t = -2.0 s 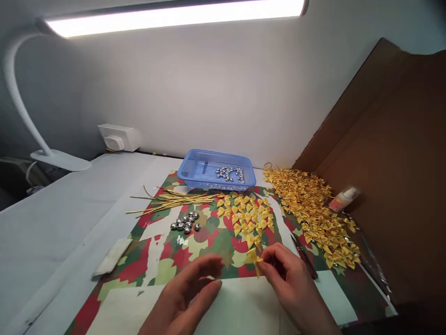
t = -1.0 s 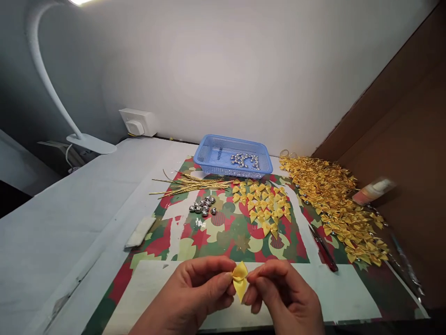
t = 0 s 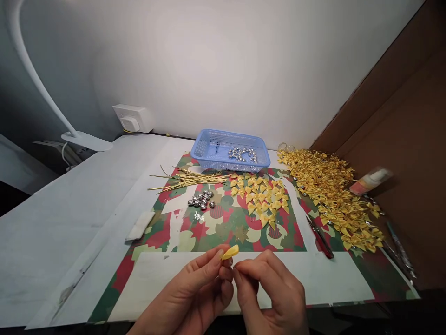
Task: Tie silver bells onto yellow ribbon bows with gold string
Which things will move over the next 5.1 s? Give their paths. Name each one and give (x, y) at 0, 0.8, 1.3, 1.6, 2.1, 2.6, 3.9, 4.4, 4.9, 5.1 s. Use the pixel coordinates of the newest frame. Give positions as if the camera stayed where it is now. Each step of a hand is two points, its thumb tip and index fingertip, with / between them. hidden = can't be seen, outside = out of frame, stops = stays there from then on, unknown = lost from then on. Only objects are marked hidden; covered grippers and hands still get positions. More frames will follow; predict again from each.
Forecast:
yellow ribbon bow: (231, 252) (237, 276) (239, 278) (239, 281) (238, 276) (236, 264) (216, 252) (179, 234) (220, 253) (213, 247)
thin gold string: hidden hidden hidden hidden hidden hidden (216, 284) (212, 248) (272, 280) (252, 270)
left hand: (225, 263)/(224, 251) (233, 262)/(237, 265) (238, 262)/(239, 272) (239, 265)/(238, 273) (237, 265)/(239, 265) (235, 268)/(242, 261) (212, 246)/(214, 244) (172, 232)/(171, 230) (212, 252)/(221, 254) (207, 245)/(215, 241)
right hand: (241, 269)/(231, 280) (245, 275)/(237, 286) (247, 275)/(232, 282) (248, 278)/(232, 283) (257, 270)/(249, 260) (240, 276)/(228, 273) unknown

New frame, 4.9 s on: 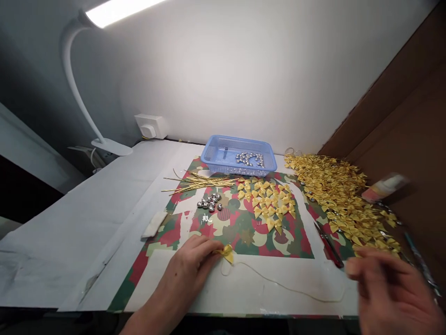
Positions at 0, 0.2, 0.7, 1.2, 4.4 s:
yellow ribbon bow: (227, 253) (221, 247) (219, 247) (219, 247) (210, 250)
thin gold string: (279, 284) (258, 270) (244, 263) (249, 261) (240, 272)
left hand: (220, 251)/(229, 254) (215, 244)/(223, 242) (219, 208)/(226, 206) (231, 211)/(233, 208) (205, 246)/(206, 248)
right hand: (362, 260)/(361, 252) (299, 248)/(291, 254) (260, 249)/(254, 260) (260, 250)/(254, 257) (272, 257)/(263, 260)

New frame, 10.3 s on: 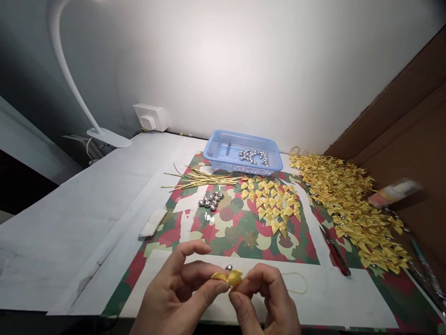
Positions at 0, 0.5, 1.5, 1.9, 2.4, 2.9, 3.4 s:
yellow ribbon bow: hidden hidden (243, 291) (230, 307) (228, 305) (239, 264) (235, 258)
thin gold string: hidden (297, 280) (259, 243) (287, 237) (298, 249) (274, 253) (274, 255)
silver bell: (229, 267) (229, 267) (232, 285) (233, 293) (222, 290) (225, 272) (226, 266)

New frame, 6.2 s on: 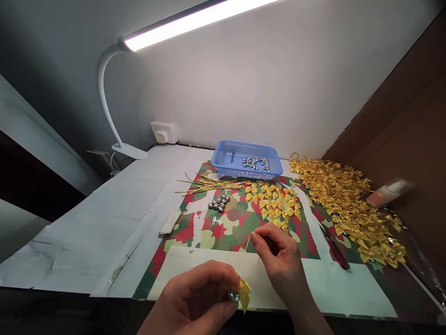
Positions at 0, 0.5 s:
right hand: (252, 234)/(250, 249) (247, 243)/(247, 261)

